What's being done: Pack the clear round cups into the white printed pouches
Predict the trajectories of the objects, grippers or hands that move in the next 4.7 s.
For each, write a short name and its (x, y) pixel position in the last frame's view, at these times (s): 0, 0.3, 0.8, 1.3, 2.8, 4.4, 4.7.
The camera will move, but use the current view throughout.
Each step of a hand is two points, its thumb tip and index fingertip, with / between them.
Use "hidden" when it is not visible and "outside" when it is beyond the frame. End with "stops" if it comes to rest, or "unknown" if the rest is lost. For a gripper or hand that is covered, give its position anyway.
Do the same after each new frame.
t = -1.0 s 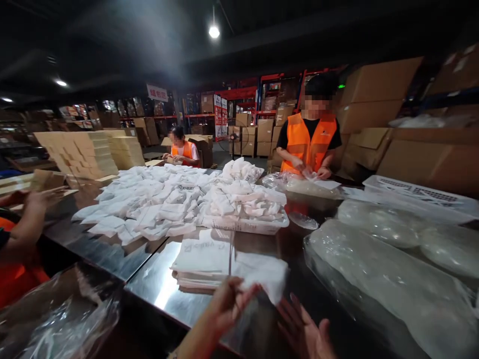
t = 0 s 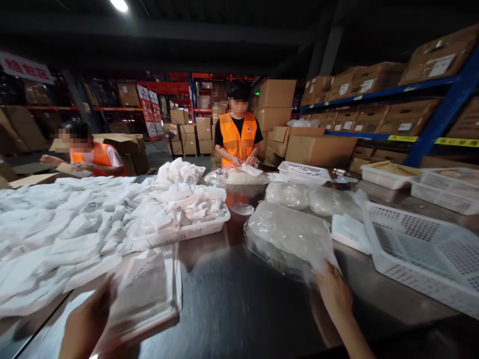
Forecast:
white printed pouch: (138, 286) (147, 286) (215, 294) (214, 282) (222, 279) (222, 300) (222, 307)
clear round cup: hidden hidden (320, 266) (256, 289) hidden hidden hidden
left hand: (113, 286)/(116, 279) (167, 307)/(174, 286) (202, 317)/(216, 313) (219, 311)/(224, 309) (240, 288)/(245, 281) unknown
right hand: (318, 268)/(317, 258) (318, 268)/(319, 269) (319, 270)/(315, 267) (273, 300)/(256, 292) unknown

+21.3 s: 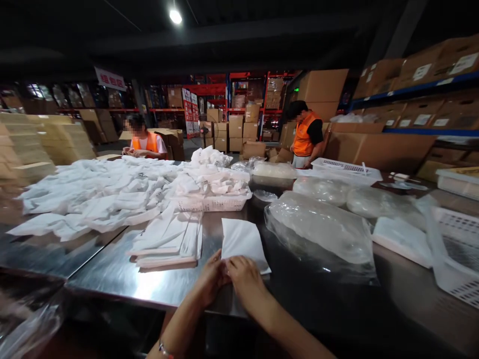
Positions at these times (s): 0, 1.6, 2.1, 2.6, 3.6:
white printed pouch: (243, 247) (244, 257) (242, 274) (248, 271) (240, 242)
right hand: (231, 267)/(226, 265) (336, 320)/(319, 319) (322, 321)/(309, 297) (272, 253)/(262, 258) (259, 249)/(252, 257)

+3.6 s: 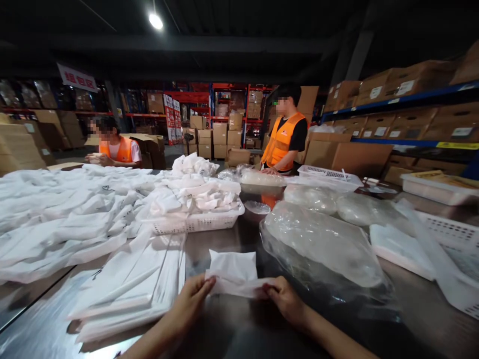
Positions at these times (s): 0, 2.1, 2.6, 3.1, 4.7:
white printed pouch: (234, 274) (247, 304) hidden hidden hidden
white printed pouch: (123, 279) (123, 279) (123, 279) (133, 275) (217, 290)
left hand: (218, 278)/(223, 292) (245, 309)/(258, 305) (115, 208)/(128, 203) (119, 271)/(113, 279) (194, 328)/(211, 309)
right hand: (260, 284)/(250, 293) (262, 257)/(236, 262) (267, 247)/(255, 245) (276, 252)/(277, 255) (295, 269)/(276, 261)

